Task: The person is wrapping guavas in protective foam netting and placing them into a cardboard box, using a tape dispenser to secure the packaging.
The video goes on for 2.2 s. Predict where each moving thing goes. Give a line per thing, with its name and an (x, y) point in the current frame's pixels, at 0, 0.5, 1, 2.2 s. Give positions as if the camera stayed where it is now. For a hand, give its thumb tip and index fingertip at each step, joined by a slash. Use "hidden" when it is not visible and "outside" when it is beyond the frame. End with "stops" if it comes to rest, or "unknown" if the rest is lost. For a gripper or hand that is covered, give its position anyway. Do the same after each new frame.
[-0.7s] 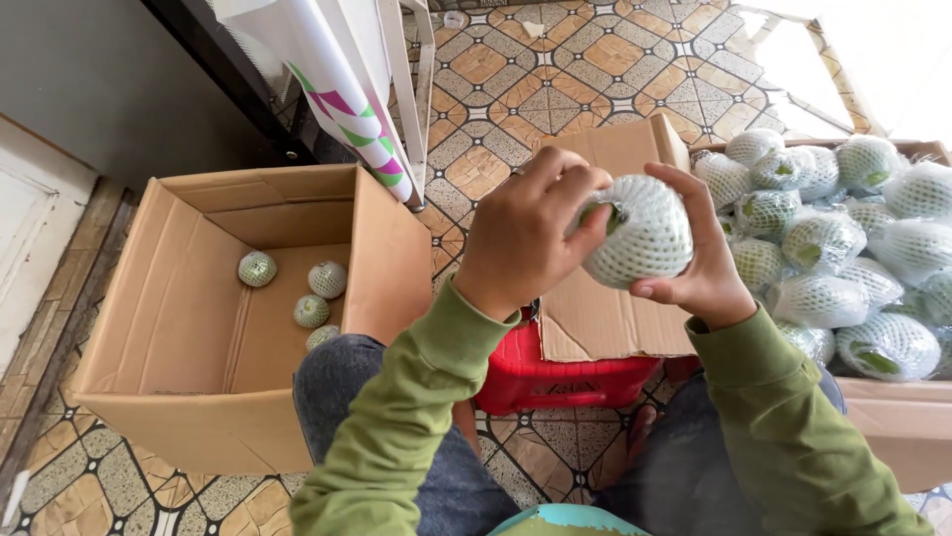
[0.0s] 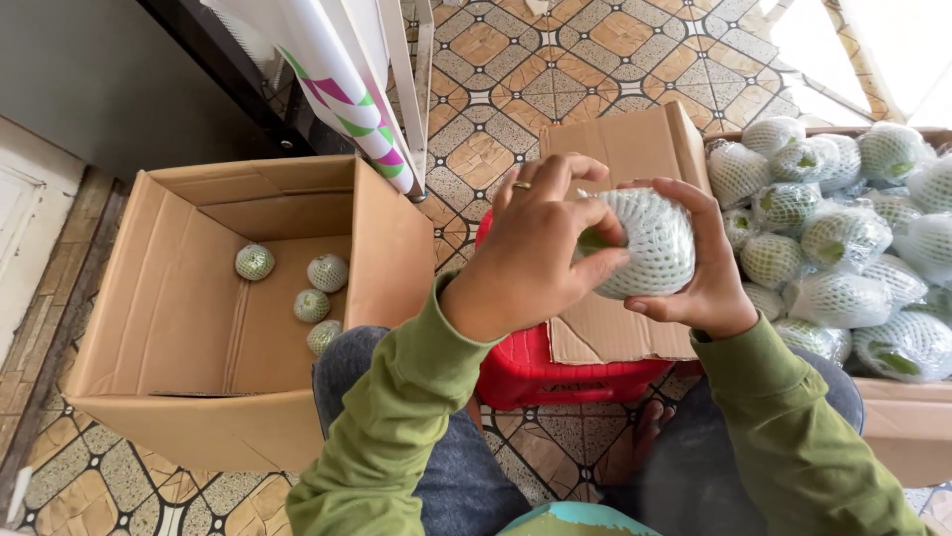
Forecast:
left hand: (623, 261)/(607, 247) (621, 229)/(612, 210) (595, 188)/(593, 191) (591, 207)/(586, 215)
right hand: (632, 305)/(657, 188) (631, 300)/(668, 187) (614, 306)/(662, 184) (613, 300)/(663, 184)

